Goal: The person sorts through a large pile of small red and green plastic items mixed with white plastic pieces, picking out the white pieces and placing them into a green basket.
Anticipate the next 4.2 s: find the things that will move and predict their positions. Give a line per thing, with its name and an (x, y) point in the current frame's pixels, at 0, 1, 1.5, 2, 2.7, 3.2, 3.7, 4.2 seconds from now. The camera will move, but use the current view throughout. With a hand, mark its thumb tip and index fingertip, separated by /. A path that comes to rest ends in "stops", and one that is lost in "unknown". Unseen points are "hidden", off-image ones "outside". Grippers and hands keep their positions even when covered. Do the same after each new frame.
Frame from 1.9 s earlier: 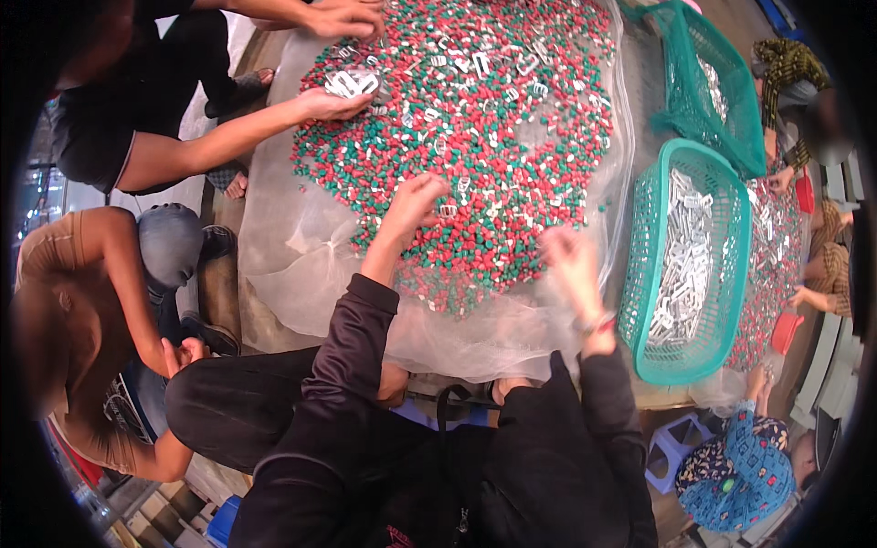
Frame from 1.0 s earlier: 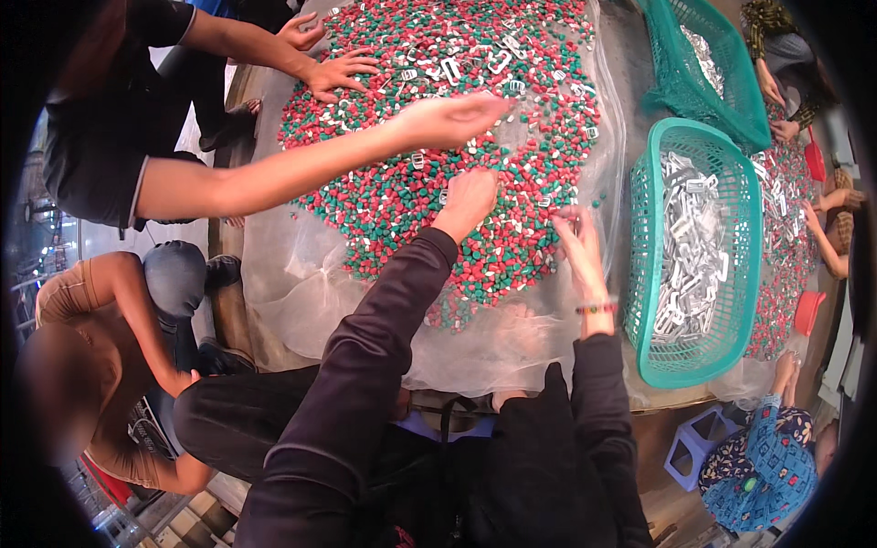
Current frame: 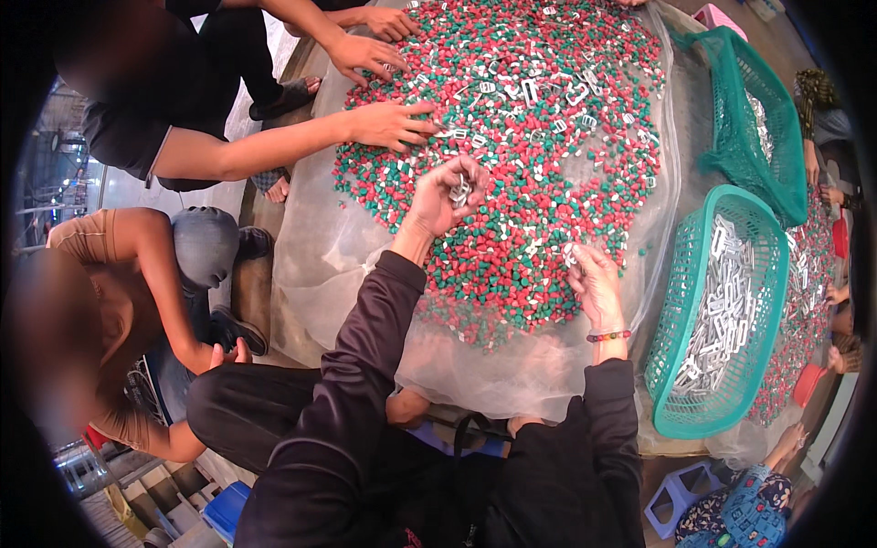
bunch of small white buckles: (571, 255) (588, 261) (583, 294) (587, 303) (584, 284) (571, 313) (571, 303) (605, 299)
left hand: (458, 177)/(472, 175) (549, 205)/(541, 183) (495, 226)/(491, 224) (480, 157)/(467, 149) (524, 160)/(522, 142) (447, 120)/(441, 119) (512, 191)/(505, 183) (535, 146)/(529, 131)
right hand: (580, 246)/(572, 244) (611, 240)/(592, 236) (598, 263)/(581, 265) (593, 273)/(582, 277) (597, 255)/(586, 260) (584, 278)/(572, 293) (588, 275)/(569, 277) (617, 259)/(607, 283)

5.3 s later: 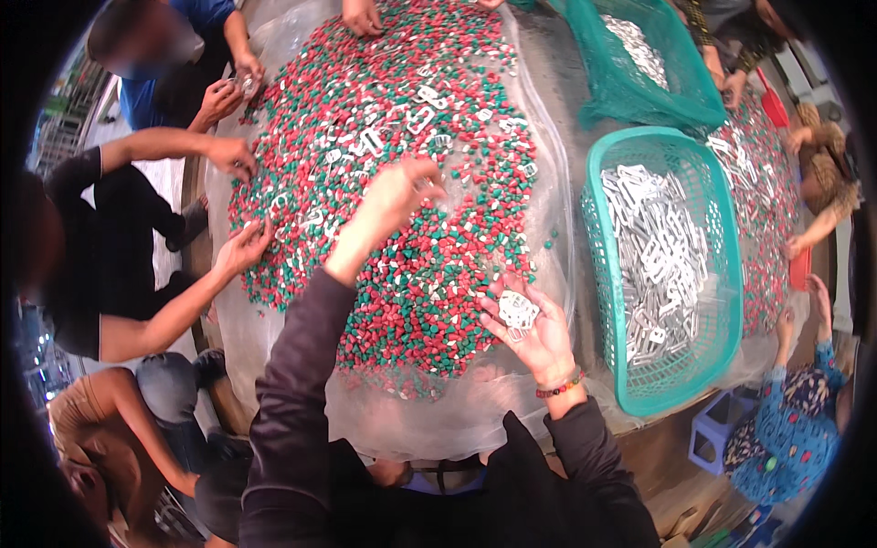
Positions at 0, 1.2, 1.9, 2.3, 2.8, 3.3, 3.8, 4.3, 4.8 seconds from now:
bunch of small white buckles: (517, 311) (496, 338) hidden hidden hidden hidden hidden hidden hidden
bunch of long white buckles: hidden hidden hidden hidden hidden hidden hidden (480, 288) (505, 306)
left hand: (436, 196)/(432, 187) (423, 236)/(416, 225) (448, 276)/(448, 254) (520, 149)/(513, 120) (473, 218)/(490, 198) (379, 290)/(389, 281) (452, 222)/(459, 209) (426, 221)/(436, 211) (343, 222)/(321, 210)
right hand: (534, 283)/(505, 276) (515, 308)/(485, 302) (704, 139)/(676, 114) (478, 395)/(460, 379) (503, 389)/(486, 371) (476, 259)/(472, 236) (446, 278)/(446, 270) (483, 292)/(480, 290) (503, 310)/(505, 286)

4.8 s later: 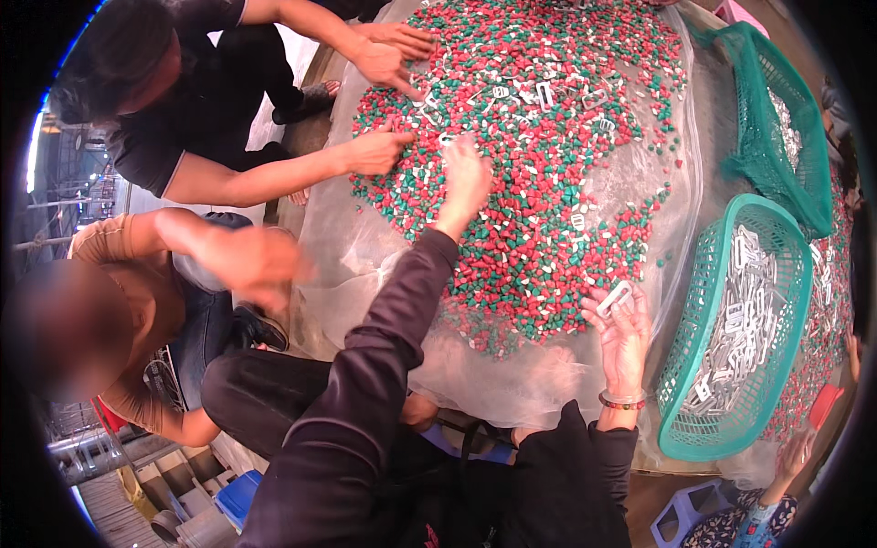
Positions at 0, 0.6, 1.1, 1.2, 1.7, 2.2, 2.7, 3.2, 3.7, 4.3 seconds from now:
bunch of long white buckles: (614, 299) (615, 299) (619, 306) (626, 309) (629, 285) (588, 258) (526, 245) (512, 302) (502, 320) (501, 398)
long white slotted buckle: hidden (571, 179) (571, 179) (570, 177) (602, 289) (572, 263) (497, 261) (450, 314) (444, 314) (438, 383)
left hand: (484, 160)/(468, 139) (505, 202)/(507, 174) (581, 157)/(569, 161) (565, 183)/(557, 171) (598, 291)/(595, 279) (555, 250)/(545, 260) (500, 233)/(516, 231) (490, 318)/(517, 296) (499, 289)/(526, 266) (461, 420)/(503, 393)
right hand: (613, 302)/(619, 282) (604, 295)/(598, 301) (598, 297)/(603, 289) (601, 296)/(609, 295) (624, 274)/(620, 263) (582, 239)/(572, 247) (526, 201)/(522, 216) (531, 288)/(540, 292) (499, 354)/(480, 325) (556, 415)/(558, 393)

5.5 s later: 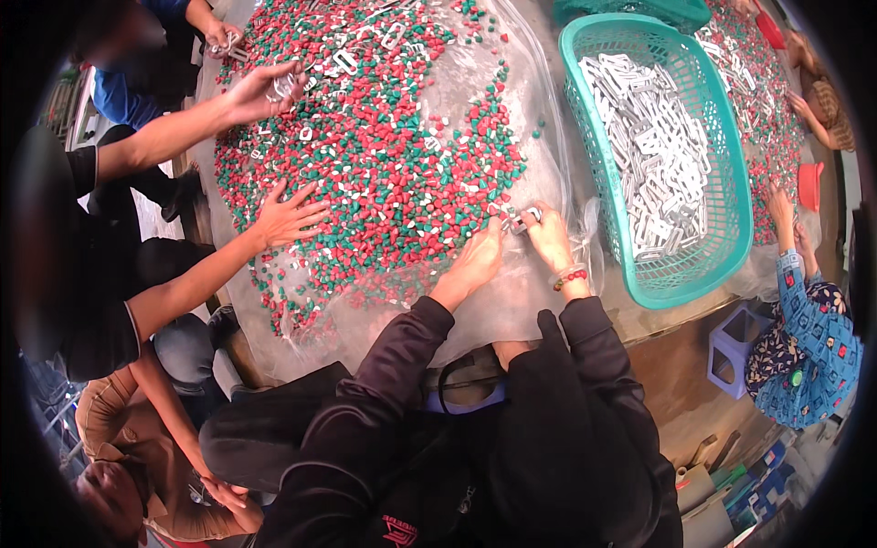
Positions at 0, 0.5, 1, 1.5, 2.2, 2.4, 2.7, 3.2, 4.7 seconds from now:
bunch of long white buckles: (522, 219) (528, 213) (538, 212) (544, 221) (564, 249) (562, 243) (542, 242) (546, 238) (539, 251)
left hand: (502, 235)/(495, 231) (509, 230)/(501, 228) (514, 232)/(512, 222) (536, 203)/(526, 174) (364, 69)/(340, 60) (386, 68)/(374, 63) (366, 121)/(359, 108) (318, 120)/(308, 126) (291, 147)/(287, 142)
right hand: (528, 213)/(530, 214) (528, 211)/(529, 209) (533, 210)/(534, 210) (559, 187)/(535, 184) (542, 245)/(545, 253) (544, 238)/(549, 254) (523, 236)/(527, 253) (529, 232)/(531, 248) (534, 220)/(535, 236)

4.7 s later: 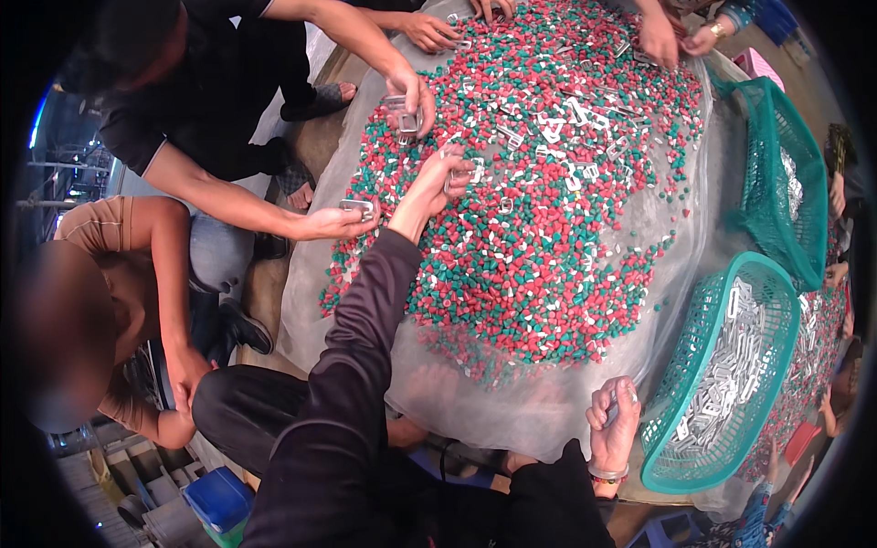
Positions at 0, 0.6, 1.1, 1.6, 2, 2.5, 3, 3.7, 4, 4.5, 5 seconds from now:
bunch of long white buckles: (612, 406) (599, 362) (605, 365) (586, 404) (594, 396) (607, 392) (603, 393) (598, 349) (595, 330) (699, 392) hidden
left hand: (464, 164)/(463, 156) (539, 224)/(529, 228) (563, 191)/(563, 177) (508, 195)/(501, 187) (555, 170)/(546, 156) (559, 180)/(556, 166) (517, 237)/(513, 215) (495, 225)/(492, 222) (558, 251)/(563, 244) (679, 341)/(703, 297) (632, 271)/(650, 255)
right hand: (625, 382)/(616, 393) (617, 344)/(597, 337) (630, 336)/(611, 327) (595, 388)/(584, 375) (583, 400)/(585, 381) (596, 386)/(597, 376) (592, 386)/(594, 376) (574, 270)/(574, 266) (618, 303)/(595, 279) (727, 387)/(720, 367) (731, 322)/(734, 315)

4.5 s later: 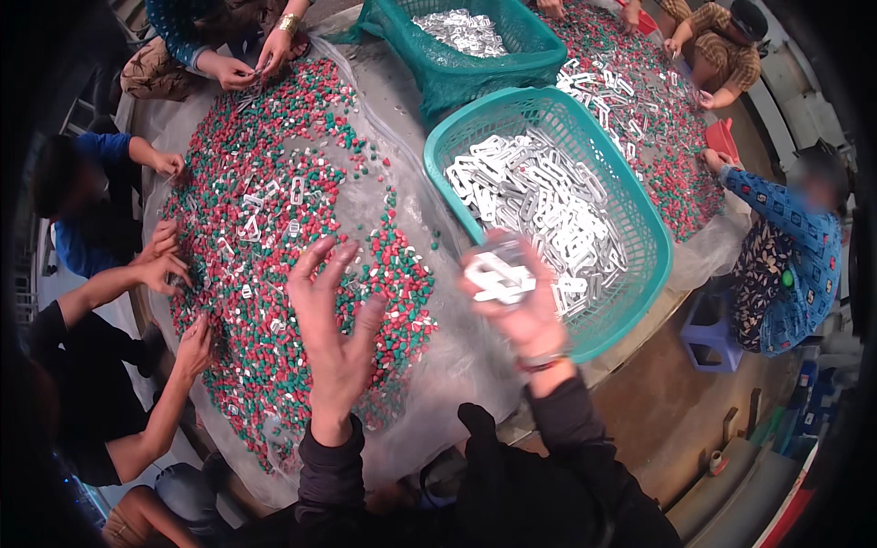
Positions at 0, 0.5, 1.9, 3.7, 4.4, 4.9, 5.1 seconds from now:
bunch of small white buckles: hidden hidden hidden (439, 326) (427, 317) (430, 352) (421, 344)
left hand: (376, 294)/(347, 249) (316, 284)/(314, 260) (275, 313)/(278, 316) (272, 253)/(266, 247) (362, 266)/(352, 260) (247, 328)/(234, 323) (307, 308)/(290, 288)
right hand: (524, 238)/(493, 237) (527, 168)/(526, 160) (368, 356)/(364, 353) (427, 298)/(427, 313) (425, 284)/(407, 293) (424, 320)/(415, 335) (417, 318)/(408, 328)

